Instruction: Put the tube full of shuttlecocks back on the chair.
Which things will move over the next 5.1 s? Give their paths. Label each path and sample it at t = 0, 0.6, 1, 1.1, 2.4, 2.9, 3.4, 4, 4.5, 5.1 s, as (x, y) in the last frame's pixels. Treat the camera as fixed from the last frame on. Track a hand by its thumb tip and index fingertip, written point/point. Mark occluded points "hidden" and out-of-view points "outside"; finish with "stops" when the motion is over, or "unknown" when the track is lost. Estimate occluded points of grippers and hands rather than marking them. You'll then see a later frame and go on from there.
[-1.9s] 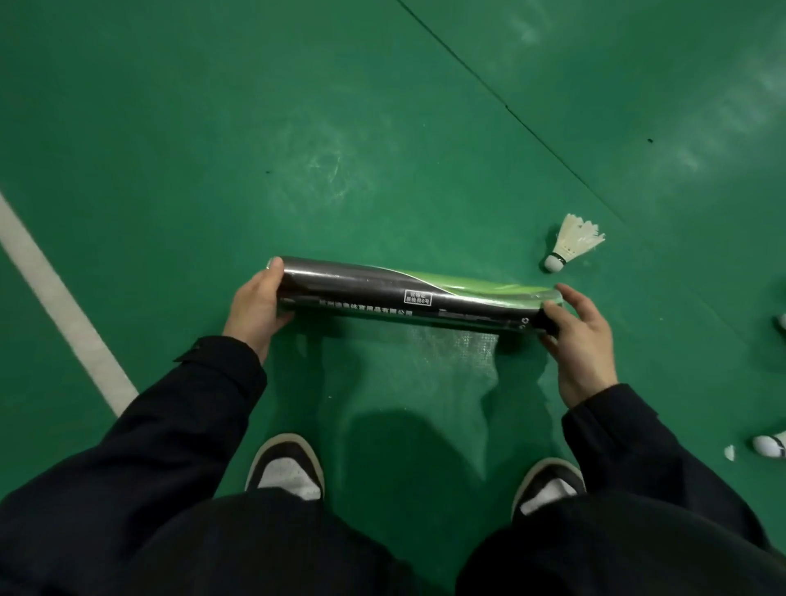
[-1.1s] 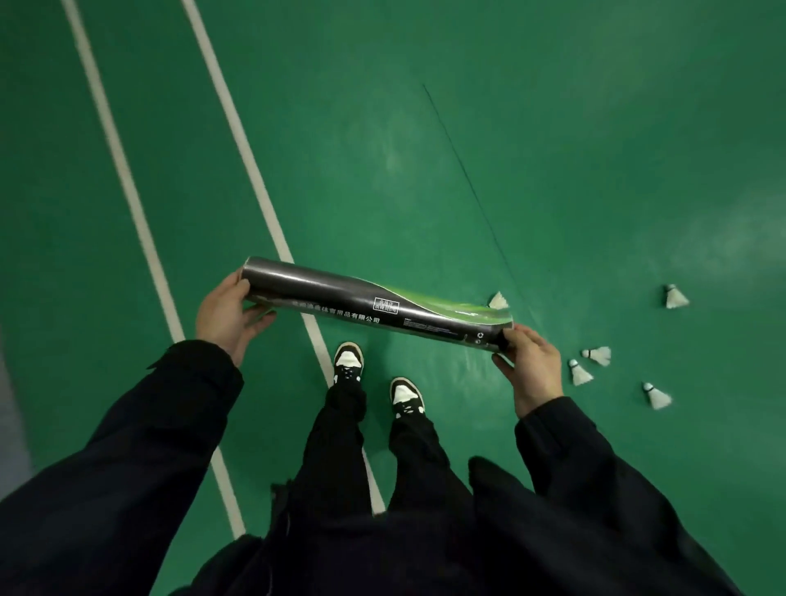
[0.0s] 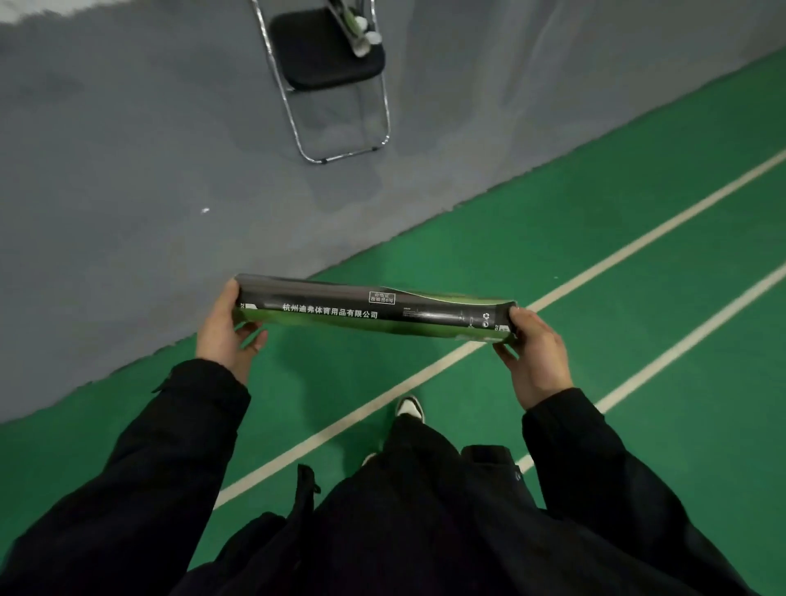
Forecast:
black and green shuttlecock tube: (375, 308) (256, 65) outside outside outside outside outside outside outside outside
round white tube cap: (373, 38) (373, 38) (373, 38) (373, 38) (379, 49) outside outside outside outside hidden
left hand: (237, 279)/(247, 292) (230, 77)/(235, 113) outside/(263, 25) outside outside outside outside outside outside outside
right hand: (510, 312)/(506, 314) (375, 81)/(368, 84) outside/(337, 6) outside (379, 41)/(383, 50) outside outside outside outside outside

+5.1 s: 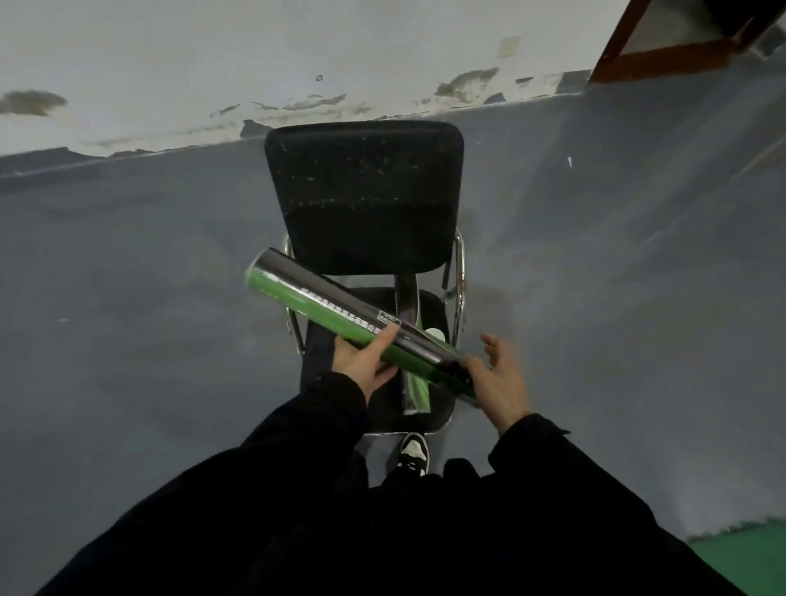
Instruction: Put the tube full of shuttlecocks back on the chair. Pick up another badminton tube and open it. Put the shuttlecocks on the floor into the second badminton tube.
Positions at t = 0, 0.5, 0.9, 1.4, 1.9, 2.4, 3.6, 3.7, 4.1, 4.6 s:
black and green shuttlecock tube: (366, 329) (352, 359) (347, 355) (361, 343) (360, 341) (373, 435) hidden hidden hidden hidden
black and green shuttlecock tube: (410, 320) (410, 320) (410, 320) (407, 334) (400, 341) (485, 512) hidden hidden hidden hidden
left hand: (395, 328)/(372, 324) (373, 379)/(343, 364) (361, 361)/(337, 358) (357, 378)/(351, 360) (368, 371)/(362, 361) outside/(480, 544) unknown
right hand: (463, 355)/(481, 334) (421, 397)/(436, 382) (404, 394)/(414, 380) (395, 381)/(427, 364) (379, 403)/(402, 390) outside/(461, 588) unknown

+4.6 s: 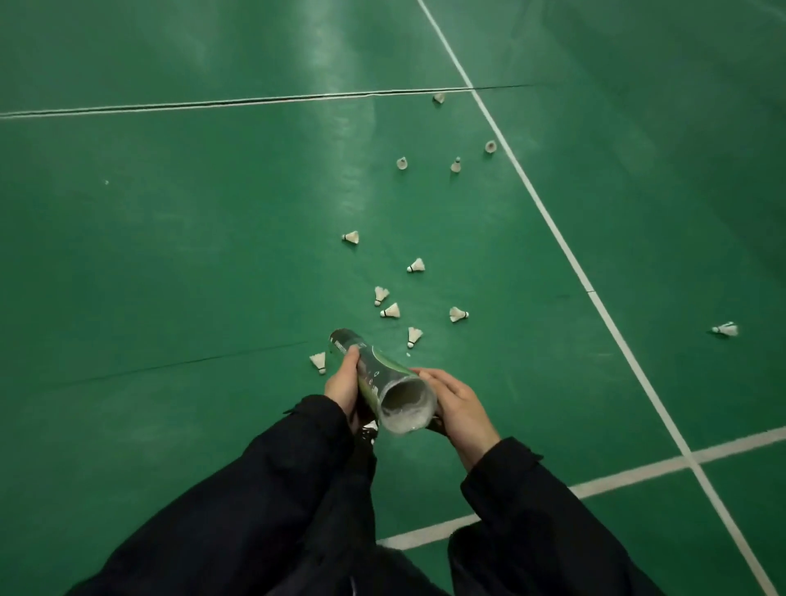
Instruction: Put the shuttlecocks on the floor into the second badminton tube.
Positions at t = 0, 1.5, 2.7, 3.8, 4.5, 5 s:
black and green shuttlecock tube: (378, 377) (600, 18) outside (413, 79) (470, 92) (509, 128)
white feather shuttlecock: (438, 97) (438, 97) (438, 97) (430, 68) (457, 75) hidden
left hand: (358, 346)/(382, 369) (571, 53)/(584, 54) outside (415, 77)/(414, 87) (467, 81)/(463, 89) (501, 118)/(498, 127)
right hand: (422, 379)/(404, 378) (623, 9)/(618, 18) outside (431, 62)/(430, 70) (462, 69)/(462, 71) (497, 113)/(497, 111)

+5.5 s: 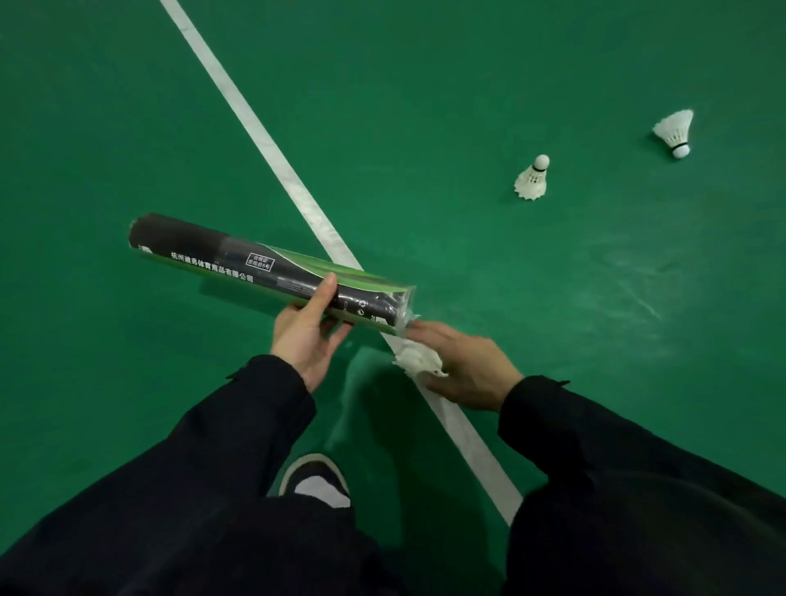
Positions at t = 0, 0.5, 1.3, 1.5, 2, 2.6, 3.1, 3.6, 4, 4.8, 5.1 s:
black and green shuttlecock tube: (270, 272) (214, 297) (152, 283) (191, 250) (334, 157) (391, 170) (500, 60) (627, 86) (576, 37) (490, 26) (480, 43)
white feather shuttlecock: (418, 360) (381, 286) (330, 248) (356, 238) hidden hidden hidden hidden hidden hidden hidden
white feather shuttlecock: (533, 178) (533, 178) (533, 178) (533, 178) (533, 178) (540, 187) (623, 122) (738, 111) (685, 40) hidden hidden
white feather shuttlecock: (675, 131) (675, 131) (675, 131) (675, 131) (675, 131) (675, 131) (675, 131) (675, 131) (675, 131) (665, 128) (653, 149)
left hand: (335, 281)/(335, 292) (270, 293)/(278, 301) (186, 245)/(221, 281) (245, 234)/(264, 252) (383, 166)/(390, 184) (432, 159)/(431, 184) (556, 72)/(535, 101) (667, 89)/(658, 120) (618, 33)/(610, 70) (530, 42)/(527, 63) (514, 46)/(514, 73)
right hand: (422, 372)/(404, 331) (369, 293)/(375, 291) (301, 275)/(290, 267) (338, 256)/(313, 252) (448, 201)/(443, 188) (540, 190)/(555, 181) (612, 128)/(621, 102) (724, 130)/(766, 79) (671, 53)/(666, 52) (670, 104)/(669, 88) (664, 109)/(659, 113)

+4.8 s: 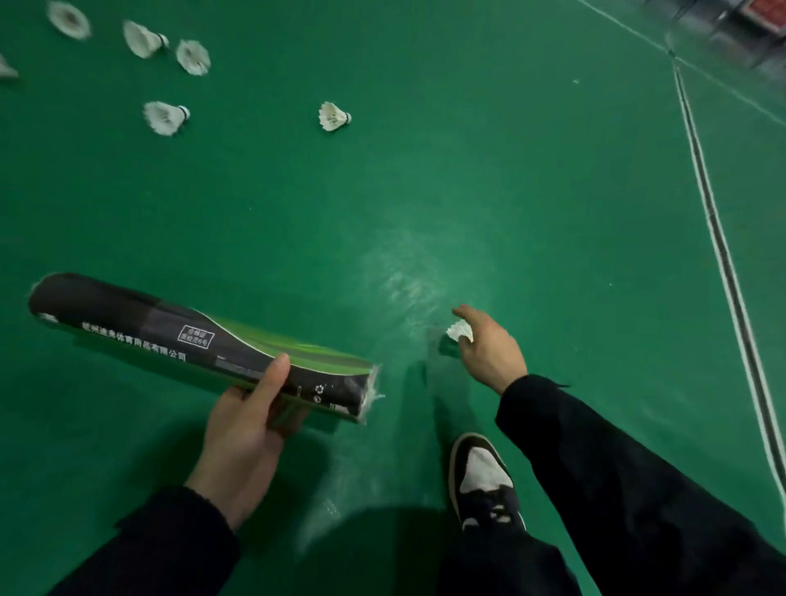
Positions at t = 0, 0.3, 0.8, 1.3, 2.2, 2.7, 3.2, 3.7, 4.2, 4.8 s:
black and green shuttlecock tube: (204, 344) (196, 361) outside hidden outside outside (29, 52) (119, 9) (110, 11) outside
white feather shuttlecock: (459, 332) (456, 352) (160, 346) hidden hidden hidden hidden hidden hidden hidden
white feather shuttlecock: (333, 117) (333, 117) (333, 117) (333, 117) (333, 117) (333, 117) (333, 117) (333, 117) (313, 108) (180, 22)
left hand: (284, 364)/(290, 368) (260, 366)/(274, 366) outside/(10, 401) unknown
right hand: (467, 340)/(455, 312) (460, 336)/(456, 337) (154, 410)/(91, 421) unknown

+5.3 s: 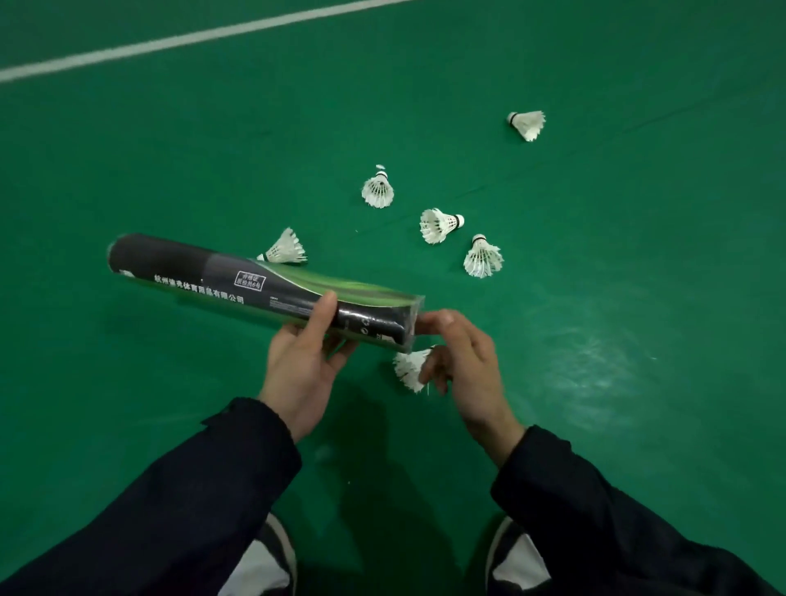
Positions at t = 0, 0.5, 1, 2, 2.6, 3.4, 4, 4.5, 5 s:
black and green shuttlecock tube: (264, 290) (262, 306) (299, 300) (254, 297) (260, 290) (230, 291) (190, 276) (228, 286) (249, 270)
white feather shuttlecock: (414, 367) (412, 335) hidden hidden hidden hidden hidden hidden hidden
white feather shuttlecock: (483, 257) (483, 257) (483, 257) (429, 293) (397, 291) hidden hidden hidden hidden
white feather shuttlecock: (440, 225) (440, 225) (440, 225) (440, 225) (440, 225) (440, 225) (440, 225) (407, 243) (379, 260)
left hand: (330, 298)/(334, 305) (322, 309)/(326, 323) (352, 305)/(353, 314) (308, 296)/(316, 309) (313, 284)/(323, 291) (297, 296)/(311, 296) (266, 286)/(280, 294) (277, 274)/(291, 287) (302, 258)/(312, 270)
right hand: (429, 315)/(412, 320) (418, 328)/(413, 325) (370, 341)/(378, 359) (446, 285)/(439, 282) (383, 321)/(376, 311) (335, 332)/(322, 322) (404, 259)/(396, 255) (422, 233)/(414, 227) (379, 289)/(368, 288)

